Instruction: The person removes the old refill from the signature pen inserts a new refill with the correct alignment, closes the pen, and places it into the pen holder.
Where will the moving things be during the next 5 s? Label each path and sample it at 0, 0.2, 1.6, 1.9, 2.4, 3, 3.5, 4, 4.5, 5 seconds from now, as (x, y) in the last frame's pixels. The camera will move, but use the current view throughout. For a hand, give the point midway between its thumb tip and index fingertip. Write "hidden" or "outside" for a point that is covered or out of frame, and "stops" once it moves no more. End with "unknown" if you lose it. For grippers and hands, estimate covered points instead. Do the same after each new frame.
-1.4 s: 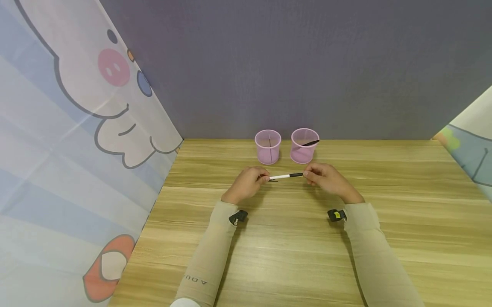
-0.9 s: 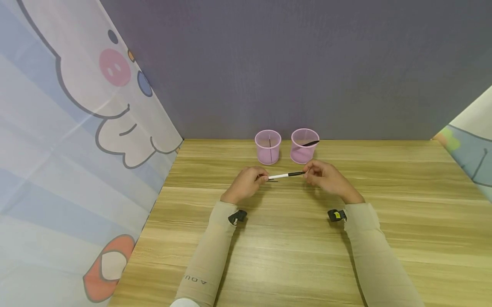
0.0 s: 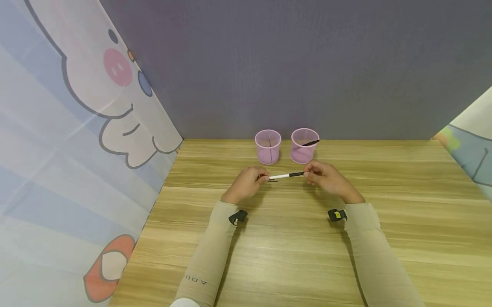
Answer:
white signature pen with black grip: (284, 176) (284, 176) (283, 175) (284, 175) (284, 172) (286, 170) (288, 168) (291, 168) (292, 165) (293, 161)
left hand: (270, 180) (270, 180) (269, 177) (269, 177) (269, 175) (271, 174) (272, 172) (272, 173) (271, 170) (269, 166)
right hand: (307, 176) (307, 176) (307, 178) (308, 177) (307, 175) (309, 170) (310, 169) (315, 167) (318, 164) (320, 161)

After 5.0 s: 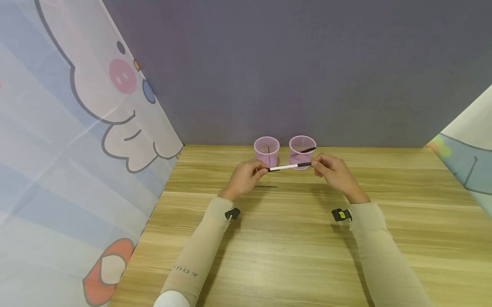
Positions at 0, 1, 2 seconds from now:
white signature pen with black grip: (291, 166) (311, 146) (301, 154)
left hand: (268, 171) (245, 161) (241, 162)
right hand: (316, 167) (336, 147) (317, 151)

